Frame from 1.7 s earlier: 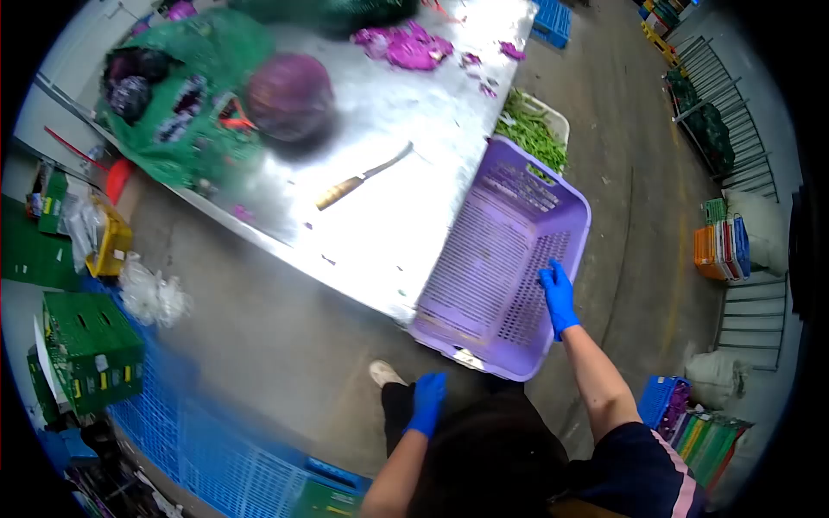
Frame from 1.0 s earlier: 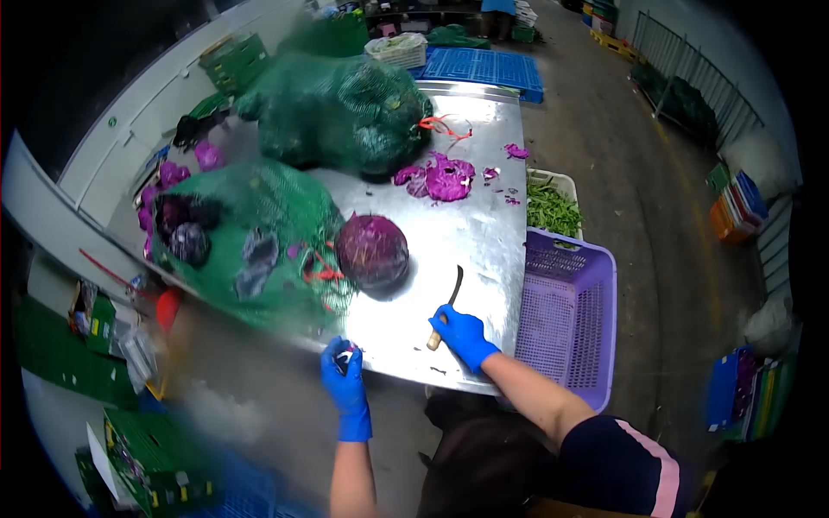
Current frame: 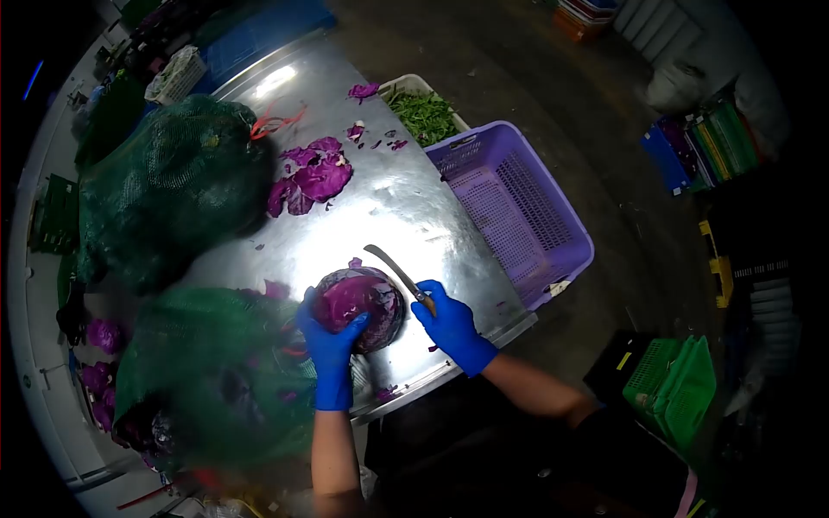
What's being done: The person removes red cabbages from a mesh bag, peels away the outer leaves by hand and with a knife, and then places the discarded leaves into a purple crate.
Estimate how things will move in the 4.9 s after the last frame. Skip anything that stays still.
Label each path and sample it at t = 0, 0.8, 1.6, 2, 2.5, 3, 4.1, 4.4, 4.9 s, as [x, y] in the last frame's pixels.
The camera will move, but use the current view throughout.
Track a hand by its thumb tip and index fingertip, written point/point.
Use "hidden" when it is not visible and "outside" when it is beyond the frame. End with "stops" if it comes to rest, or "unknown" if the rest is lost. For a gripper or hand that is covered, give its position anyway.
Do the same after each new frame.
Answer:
curved knife with wooden handle: [407, 281] [422, 314] [452, 299] [483, 227] [409, 276] [386, 290] [417, 236] [425, 222] [408, 254]
red cabbage: [358, 310] [373, 306] [400, 302] [382, 314] [386, 297] [379, 299] [387, 296] [391, 303] [376, 280]
cut cabbage stem end: hidden hidden [433, 282] [478, 215] [520, 214] stops
left hand: [359, 315]/[310, 292] [381, 297]/[327, 278] [403, 305]/[356, 271] [387, 316]/[350, 282] [417, 309]/[365, 272] [414, 322]/[351, 276] [417, 315]/[356, 278] [405, 324]/[366, 265] [409, 295]/[330, 274]
right hand: [415, 308]/[421, 295] [413, 314]/[420, 308] [447, 311]/[447, 274] [473, 248]/[478, 228] [418, 276]/[423, 265] [401, 305]/[415, 266] [405, 262]/[419, 245] [418, 246]/[431, 215] [403, 258]/[409, 236]

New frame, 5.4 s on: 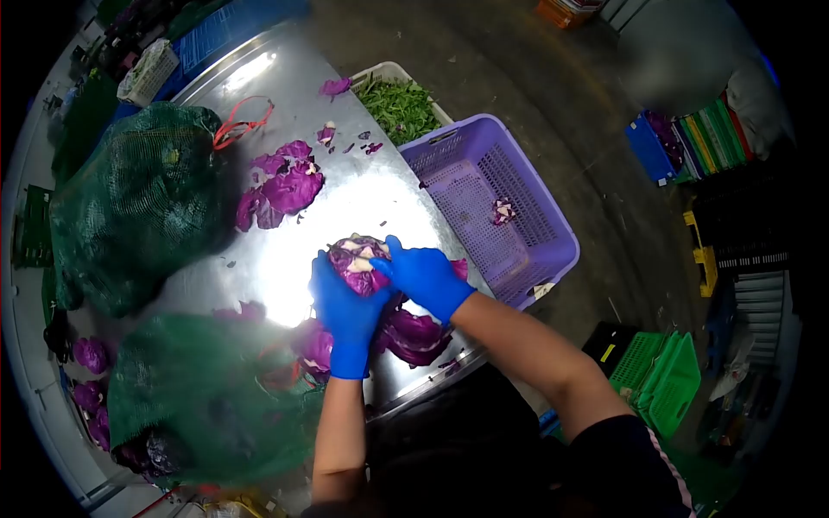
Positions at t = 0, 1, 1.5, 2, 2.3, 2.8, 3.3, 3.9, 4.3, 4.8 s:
curved knife with wooden handle: [384, 264] [375, 247] [353, 259] [376, 242] [375, 254] [375, 280] [382, 287] [389, 294] [394, 299] [443, 324]
red cabbage: [359, 269] [365, 276] [360, 289] [355, 323] [364, 316] [358, 291] [376, 290] [370, 322] [362, 314] [348, 309]
left hand: [392, 288]/[323, 254] [390, 288]/[317, 265] [391, 301]/[318, 274] [387, 347]/[308, 321] [375, 344]/[314, 297] [385, 315]/[316, 276] [396, 308]/[333, 279] [399, 345]/[323, 311] [390, 335]/[316, 298] [363, 324]/[313, 283]
right hand: [376, 268]/[395, 247] [378, 253]/[399, 251] [364, 279]/[376, 238] [367, 248]/[386, 235] [353, 284]/[351, 244] [385, 302]/[403, 276] [386, 264]/[385, 246] [399, 292]/[404, 256] [401, 316]/[406, 298] [434, 324]/[435, 311]

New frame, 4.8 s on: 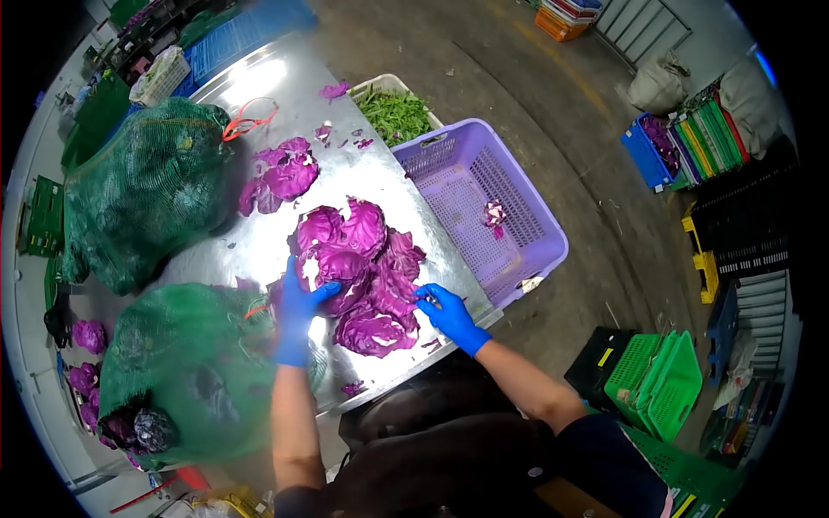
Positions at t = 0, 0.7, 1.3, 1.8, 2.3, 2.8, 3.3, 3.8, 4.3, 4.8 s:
curved knife with wooden handle: [422, 298] hidden hidden [375, 248] [365, 270] [365, 266] [366, 262] [366, 258] [333, 199] [346, 225]
red cabbage: [332, 277] [359, 278] [353, 285] [349, 268] [353, 263] [360, 265] [350, 275] [355, 277] [373, 272] [374, 264]
left hand: [343, 288]/[302, 255] [452, 254]/[411, 215] [360, 296]/[321, 259] [374, 290]/[314, 259] [387, 282]/[320, 241] [390, 288]/[326, 246] [362, 277]/[317, 262] [379, 285]/[335, 259] [396, 287]/[343, 255] [397, 277]/[353, 251]
right hand: [413, 297]/[414, 285] [335, 270]/[332, 248] [359, 222]/[356, 212] [367, 254]/[376, 233] [381, 286]/[392, 244] [385, 226]/[398, 222] [392, 235]/[418, 234] [360, 269]/[362, 244] [342, 224]/[338, 204] [354, 248]/[360, 229]

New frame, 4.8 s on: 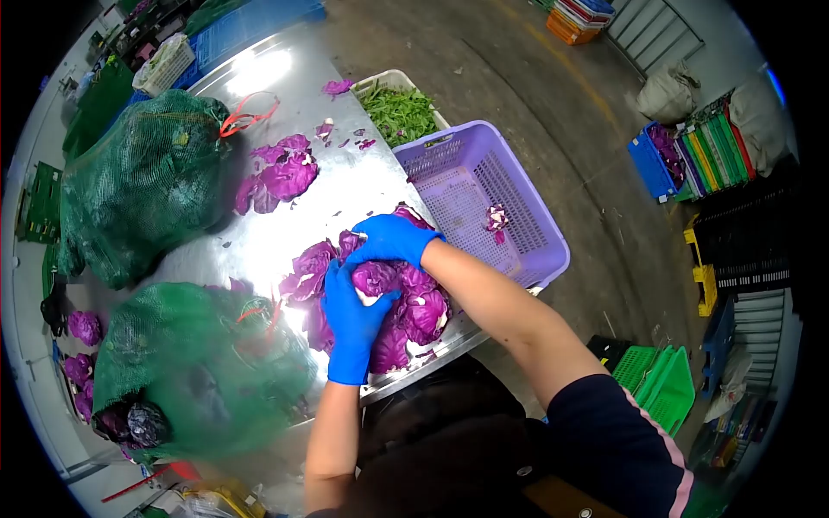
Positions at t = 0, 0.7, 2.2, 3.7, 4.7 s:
curved knife with wooden handle: [343, 235] [362, 275] [367, 308] [417, 275] [355, 317]
red cabbage: [370, 276] [361, 336] [361, 301] [335, 334] [314, 341]
pile of peeled cabbage leaves: [412, 308] [397, 278] [471, 227] stops
left hand: [394, 290]/[349, 261] [385, 358]/[327, 321] [389, 316]/[353, 286] [297, 334]/[316, 317] [352, 345]/[330, 319]
right hand: [351, 257]/[358, 237] [352, 289]/[345, 262] [387, 321]/[389, 283] [397, 293]/[399, 281] [347, 322]/[337, 273]

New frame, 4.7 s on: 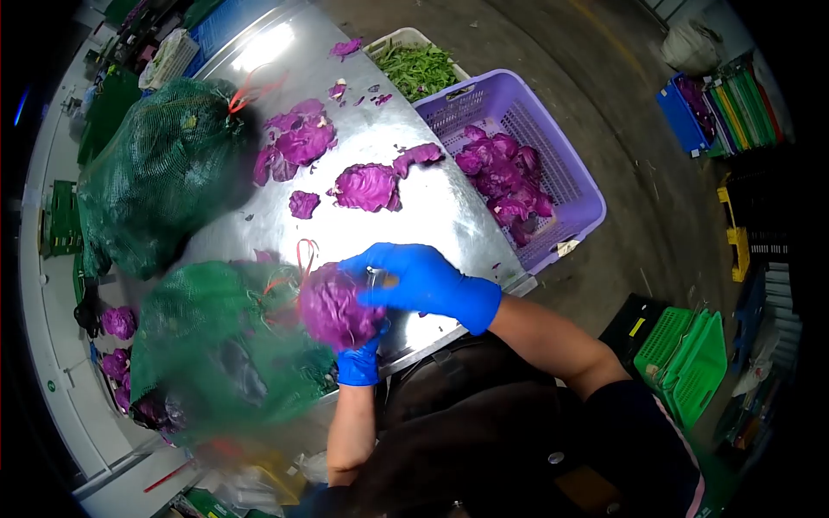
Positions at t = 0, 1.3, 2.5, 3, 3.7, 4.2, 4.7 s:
curved knife with wooden handle: [377, 277] [403, 278] [383, 247] [363, 260] [384, 242] [390, 251] [389, 239]
red cabbage: [342, 306] [385, 362] [375, 282] [269, 334] [135, 347] [127, 344] [127, 344]
left hand: [381, 307]/[358, 282] [353, 333]/[386, 313] [336, 292]/[358, 265] [217, 377]/[226, 330] [118, 362]/[112, 343] [159, 378]/[168, 376] [144, 314]/[140, 313]
right hand: [369, 283]/[356, 232] [400, 308]/[404, 317] [399, 281]/[386, 228] [346, 274]/[344, 260] [377, 245]/[379, 254] [387, 242]/[387, 251] [379, 239]/[380, 253]

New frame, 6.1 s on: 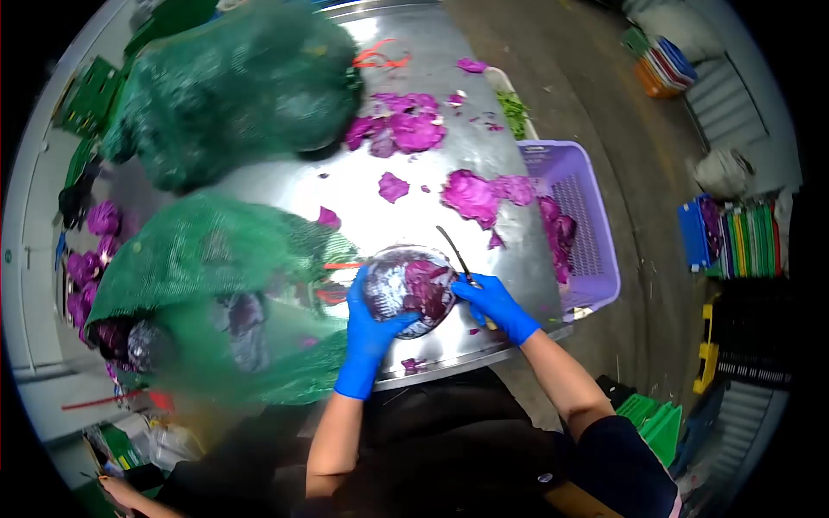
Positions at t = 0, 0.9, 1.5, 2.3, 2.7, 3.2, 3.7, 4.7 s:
curved knife with wooden handle: [466, 272] [462, 292] [481, 287] [494, 285] [500, 283] [525, 252] [453, 260] [494, 241]
red cabbage: [408, 291] [414, 277] [434, 274] [437, 292] [457, 281] [439, 301] [427, 280] [455, 251]
cut cabbage stem end: hidden hidden hidden hidden hidden [516, 227] [537, 252] hidden
left hand: [413, 320]/[359, 270] [424, 274]/[374, 243] [450, 272]/[395, 242] [453, 303]/[399, 267] [479, 282]/[442, 241] [447, 320]/[420, 269] [465, 309]/[410, 257] [489, 279]/[438, 226]
right hand: [451, 289]/[450, 288] [456, 292]/[463, 286] [471, 287]/[476, 280] [467, 300]/[469, 280] [495, 296]/[500, 257] [523, 259]/[522, 247] [458, 287]/[466, 250] [488, 253]/[496, 225]

